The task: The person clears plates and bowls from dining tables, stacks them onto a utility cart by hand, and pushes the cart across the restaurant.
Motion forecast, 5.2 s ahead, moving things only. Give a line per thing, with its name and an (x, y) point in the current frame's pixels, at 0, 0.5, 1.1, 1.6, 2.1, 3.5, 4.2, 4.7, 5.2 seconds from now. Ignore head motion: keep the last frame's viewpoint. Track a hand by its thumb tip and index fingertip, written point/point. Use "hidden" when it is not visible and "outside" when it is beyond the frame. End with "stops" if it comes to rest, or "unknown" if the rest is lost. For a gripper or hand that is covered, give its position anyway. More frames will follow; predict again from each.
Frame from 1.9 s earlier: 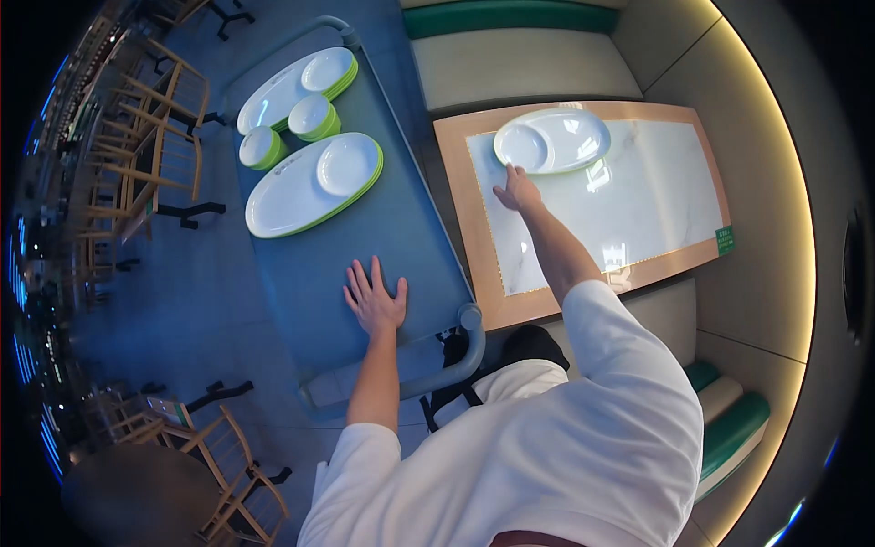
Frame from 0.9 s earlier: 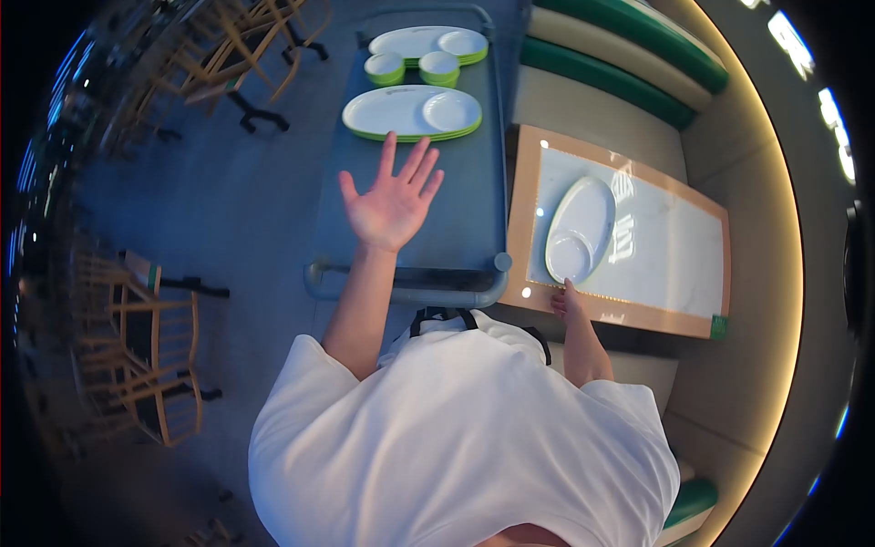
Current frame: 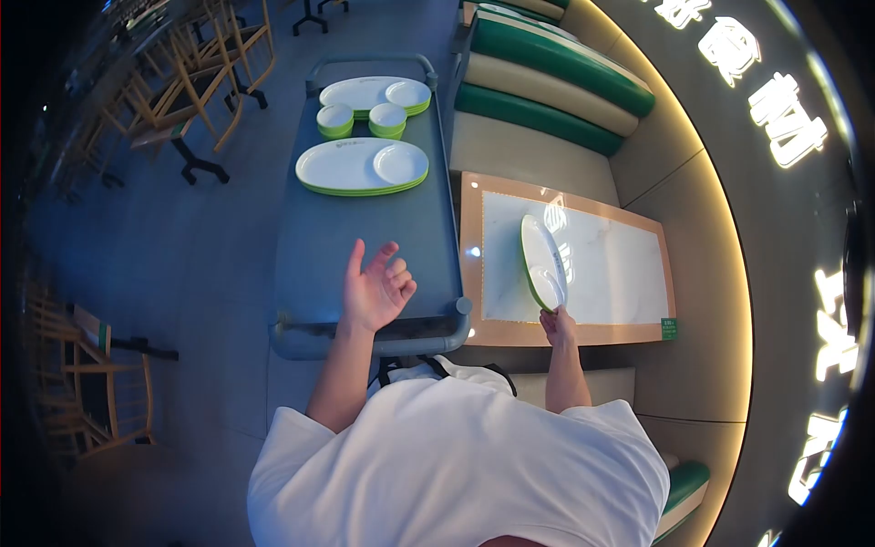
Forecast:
gray utility cart: (366, 205) (366, 205) (366, 205) (366, 205) (366, 205) (353, 186) (346, 184) (350, 162) (357, 122)
white and green oval plate: (543, 263) (455, 223) (379, 196) (365, 162) (365, 161) (349, 144) (335, 150) (346, 126) (355, 87)
left hand: (357, 243)/(397, 246) (420, 248)/(415, 244) (349, 225)/(357, 231) (344, 183)/(350, 188) (339, 184)/(346, 192) (308, 292)/(307, 297) (300, 265)/(298, 267) (309, 233)/(303, 241) (328, 189)/(323, 195)
right hand: (557, 306)/(552, 310) (525, 274)/(516, 271) (461, 273)/(466, 259) (423, 332)/(427, 324) (429, 335)/(430, 329) (413, 295)/(408, 297) (375, 277)/(391, 281) (373, 245)/(386, 249) (384, 179)/(394, 184)

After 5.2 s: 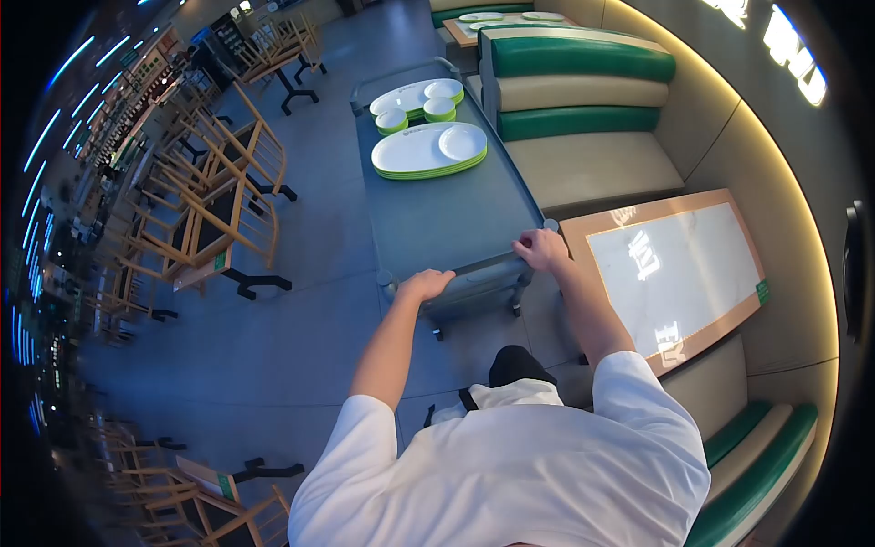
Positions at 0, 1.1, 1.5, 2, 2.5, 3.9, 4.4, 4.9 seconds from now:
gray utility cart: (440, 185) (392, 95) (388, 75) (386, 64) (387, 51) (392, 33) (399, 28) (400, 31)
white and green oval plate: (429, 148) (388, 81) (385, 63) (384, 52) (382, 41) (389, 23) stops
left hand: (449, 275)/(440, 280) (383, 131)/(377, 137) (380, 99)/(375, 105) (376, 77)/(371, 83) (370, 62)/(367, 67) (376, 32)/(373, 35) (385, 28)/(382, 31) (387, 30)/(385, 33)
right hand: (514, 245)/(523, 245) outside outside outside outside (405, 24)/(412, 29) (411, 18)/(416, 23) (474, 28)/(474, 37)

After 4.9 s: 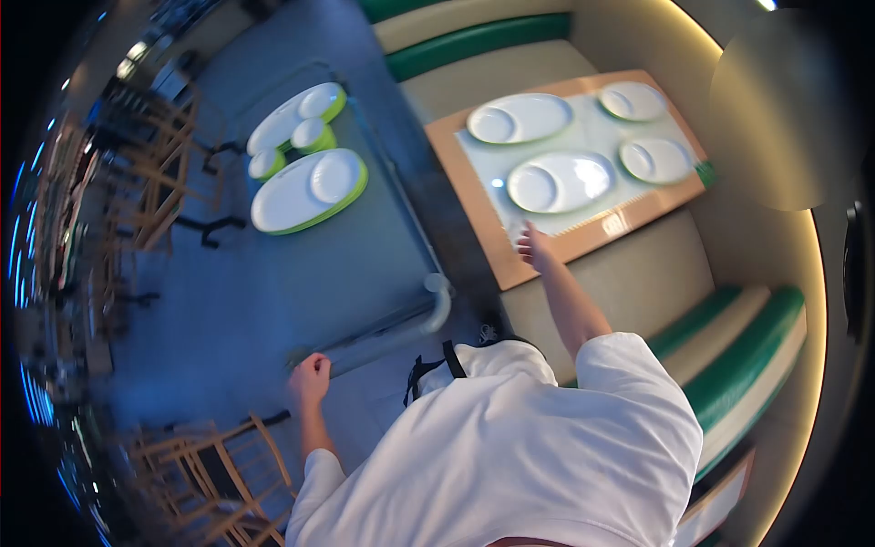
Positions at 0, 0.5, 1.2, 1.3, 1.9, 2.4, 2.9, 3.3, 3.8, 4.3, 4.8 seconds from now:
white and green oval plate: (559, 182) (559, 176) (361, 229) (326, 300) (298, 329) (305, 292) (318, 290) (322, 286) (329, 281) stops
white and green oval plate: (520, 119) (520, 119) (520, 119) (520, 119) (520, 119) (520, 119) (520, 119) (520, 119) (520, 119) (518, 115) (475, 122)
left hand: (326, 360)/(324, 362) (327, 359)/(325, 362) (303, 332)/(322, 329) (304, 329)/(326, 332) (281, 350)/(295, 364) (300, 326)/(301, 340) (312, 321)/(312, 332) (312, 321)/(312, 333) (311, 322)/(313, 334) (325, 358)/(328, 368) (332, 310)/(327, 309)
right hand: (524, 220)/(520, 233) (535, 199)/(533, 209) (425, 258)/(445, 254) (375, 287)/(396, 277) (317, 308)/(333, 293) (378, 269)/(391, 260) (394, 310)/(405, 306) (403, 295)/(406, 297) (485, 167)/(489, 179) (493, 139)/(490, 150) (505, 166)/(504, 178)

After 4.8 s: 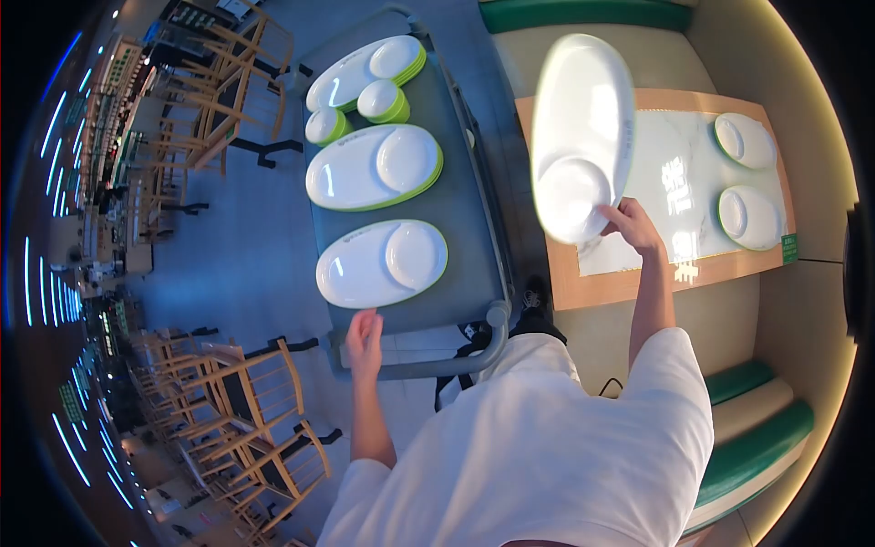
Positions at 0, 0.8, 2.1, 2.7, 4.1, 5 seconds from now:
white and green oval plate: (582, 138) (361, 288) (379, 268) (387, 265) (401, 274) (401, 274)
left hand: (379, 317)/(375, 309) (312, 311)/(315, 302) (332, 287)/(328, 283) (338, 288)/(328, 279) (346, 336)/(326, 334) (349, 343)/(333, 342)
right hand: (602, 205)/(596, 215) (416, 259)/(416, 240) (416, 266)/(443, 235) unknown

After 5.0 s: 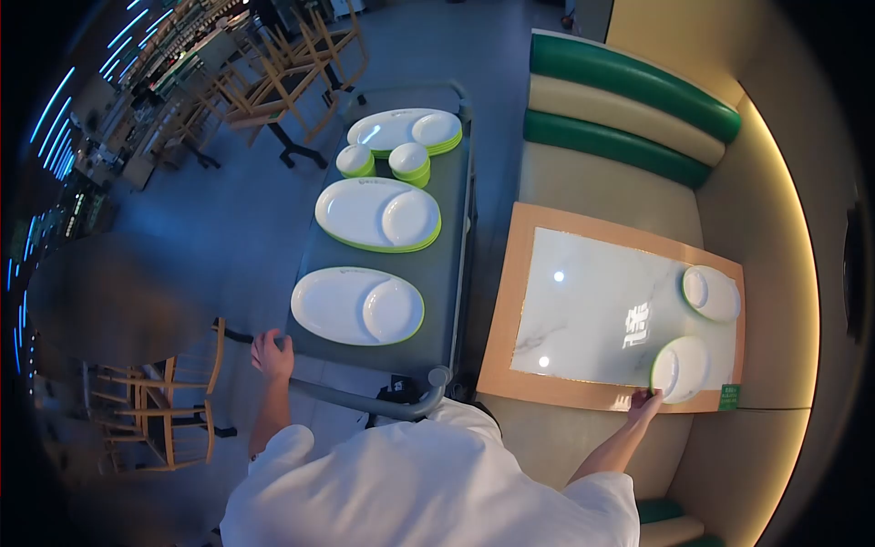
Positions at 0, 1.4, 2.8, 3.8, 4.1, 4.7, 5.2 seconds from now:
white and green oval plate: (680, 369) (353, 300) (370, 279) stops
white and green oval plate: (712, 294) (712, 294) (712, 294) (712, 294) (712, 294) (693, 341) (653, 354)
left hand: (287, 339)/(275, 332) (298, 313)/(289, 303) (275, 343)/(265, 317) (309, 331)/(311, 331) (325, 333)/(326, 326) (383, 337)/(381, 339) (379, 335)/(377, 336)
right hand: (656, 387)/(650, 390) (406, 308)/(423, 298) (410, 339)/(433, 334) (403, 337)/(407, 339) (532, 332)/(540, 328) (648, 336)/(667, 338) (605, 361)/(613, 365)

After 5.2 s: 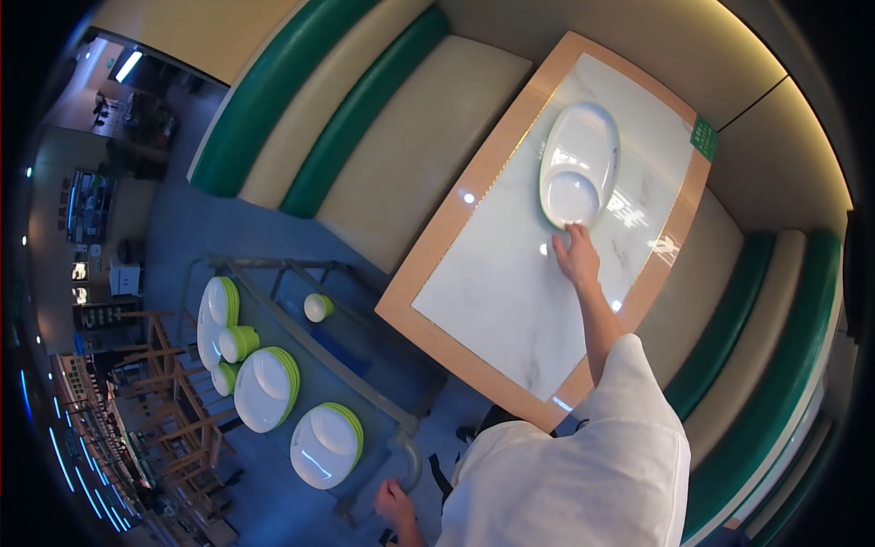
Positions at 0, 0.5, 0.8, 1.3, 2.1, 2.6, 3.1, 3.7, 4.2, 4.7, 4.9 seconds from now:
white and green oval plate: (580, 165) (553, 310) (537, 332) (310, 503) (295, 490) (305, 471) (317, 458) (317, 466) stops
left hand: (393, 480)/(396, 480) (390, 478)/(391, 478) (393, 489)/(394, 482) (290, 508)/(288, 490) (304, 479)/(298, 483) (308, 478)/(301, 474) (312, 476)/(301, 474) (329, 522)/(317, 513) outside (270, 538)/(266, 530) (192, 542)/(185, 541)
right hand: (557, 238)/(568, 227) (583, 333)/(591, 334) (586, 336)/(589, 335) (356, 482)/(367, 475) (313, 431)/(318, 411) (319, 427)/(327, 401) (330, 423)/(330, 402) (321, 427)/(311, 415) (268, 532)/(264, 528) (266, 505)/(266, 499) (238, 485)/(239, 479)

